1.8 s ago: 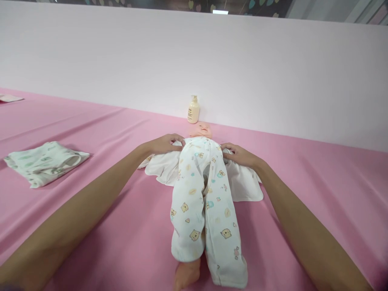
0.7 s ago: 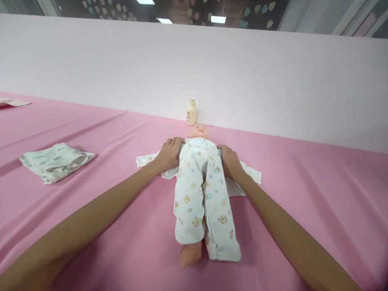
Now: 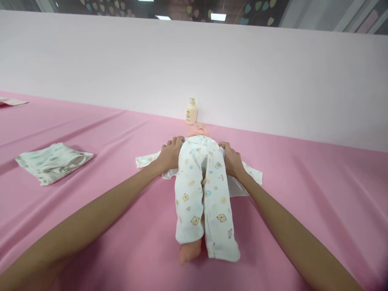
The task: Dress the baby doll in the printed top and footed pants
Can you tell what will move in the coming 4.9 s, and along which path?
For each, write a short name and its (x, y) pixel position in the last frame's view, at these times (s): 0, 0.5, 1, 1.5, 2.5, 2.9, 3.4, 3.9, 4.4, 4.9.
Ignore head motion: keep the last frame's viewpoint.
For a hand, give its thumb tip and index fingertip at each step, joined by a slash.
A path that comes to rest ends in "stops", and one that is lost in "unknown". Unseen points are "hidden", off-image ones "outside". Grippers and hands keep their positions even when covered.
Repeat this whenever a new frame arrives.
left hand: (188, 159)/(186, 143) (190, 160)/(189, 143) (190, 152)/(188, 139) (190, 154)/(188, 140) (191, 153)/(189, 141) (191, 151)/(187, 141) (190, 151)/(187, 142) (190, 153)/(188, 143) (193, 152)/(190, 145) (190, 156)/(189, 144)

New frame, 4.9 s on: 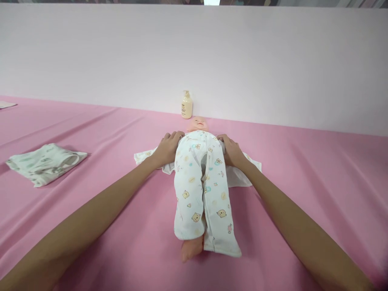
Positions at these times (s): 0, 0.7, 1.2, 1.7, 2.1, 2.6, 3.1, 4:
white long-sleeved baby top: (167, 167) (167, 167) (167, 167) (167, 167) (167, 167) (167, 167) (166, 161) (169, 160)
left hand: (186, 150)/(185, 138) (185, 149)/(183, 138) (186, 145)/(183, 137) (189, 145)/(184, 137) (189, 144)/(186, 137) (185, 150)/(186, 137) (179, 150)/(186, 137) (186, 140)/(186, 142)
right hand: (216, 152)/(216, 141) (216, 148)/(217, 141) (216, 149)/(218, 140) (217, 147)/(217, 142) (218, 146)/(217, 143) (218, 148)/(218, 141) (222, 151)/(218, 140) (219, 137)/(217, 140)

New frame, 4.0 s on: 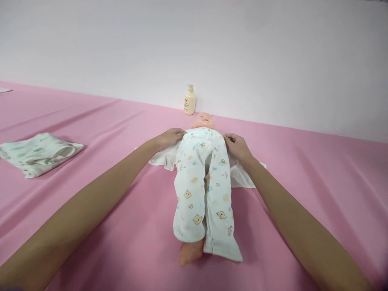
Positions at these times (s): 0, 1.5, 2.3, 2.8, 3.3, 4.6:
white printed baby pants: (204, 178) (196, 181) stops
left hand: (188, 136)/(187, 138) (163, 231)/(170, 229) (168, 231)/(172, 226) (177, 240)/(175, 239) (166, 241)/(171, 234) (174, 249)/(162, 245)
right hand: (222, 135)/(220, 138) (194, 239)/(196, 244) (200, 241)/(196, 250) (199, 238)/(195, 245) (208, 241)/(195, 244) (206, 249)/(202, 249)

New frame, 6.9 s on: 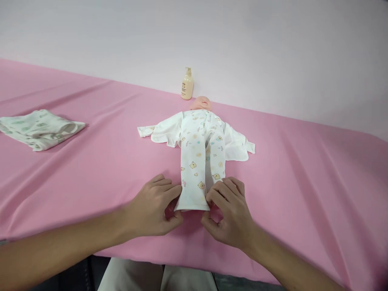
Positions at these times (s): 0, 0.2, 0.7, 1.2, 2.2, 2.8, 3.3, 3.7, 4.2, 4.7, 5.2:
white printed baby pants: (202, 152) (203, 152) (204, 154) (204, 153) (206, 152) (205, 153) (206, 146) (204, 143) (202, 141) stops
left hand: (175, 208)/(172, 208) (172, 210)/(169, 211) (184, 209)/(181, 209) (217, 203)/(209, 195) (215, 202)/(215, 200) (217, 210)/(212, 204) (201, 166)/(200, 164) (197, 161)/(195, 160) (193, 156)/(192, 160) (190, 150)/(191, 152) (197, 157)/(182, 141)
right hand: (210, 206)/(213, 209) (210, 207)/(214, 209) (230, 182)/(232, 182) (229, 208)/(235, 205) (248, 210)/(254, 215) (248, 213)/(259, 219) (212, 174)/(210, 174) (207, 169)/(207, 171) (208, 161)/(203, 162) (213, 153)/(207, 153) (204, 156)/(218, 147)

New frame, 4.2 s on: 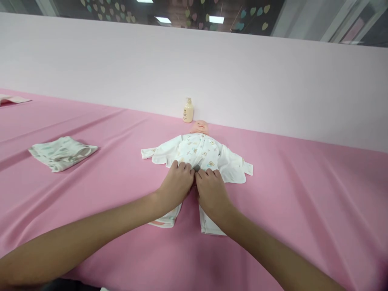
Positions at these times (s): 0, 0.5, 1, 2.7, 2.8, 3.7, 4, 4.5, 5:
white printed baby pants: (197, 162) (196, 161) (195, 161) (198, 151) (196, 155) (194, 179) stops
baby doll: (199, 150) (199, 148) (198, 149) (200, 140) (200, 144) (199, 151) stops
left hand: (188, 178)/(186, 181) (184, 172)/(185, 174) (191, 178)/(178, 163) (167, 136)/(183, 151) unknown
right hand: (202, 183)/(197, 184) (206, 175)/(199, 175) (198, 178)/(211, 169) (231, 154)/(213, 157) (223, 166)/(210, 171) (229, 213)/(230, 216) (222, 151)/(222, 152) (207, 139)/(208, 140) (210, 139)/(216, 146)

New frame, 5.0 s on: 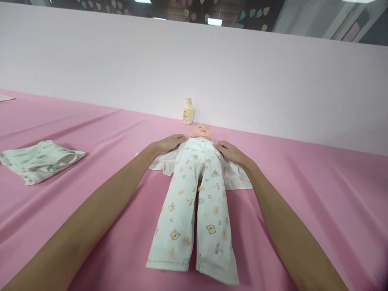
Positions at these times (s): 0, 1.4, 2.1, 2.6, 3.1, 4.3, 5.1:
white long-sleeved baby top: (167, 162) (168, 165) (167, 150) (167, 150) (167, 150) (165, 155) (164, 161)
left hand: (193, 138)/(191, 143) (194, 145)/(184, 151) (191, 150)/(181, 160) (196, 153)/(196, 158) (194, 152)/(200, 154) (183, 157)/(185, 167) (164, 189)/(167, 191)
right hand: (214, 145)/(220, 152) (214, 152)/(222, 158) (221, 157)/(219, 160) (218, 156)/(214, 161) unknown

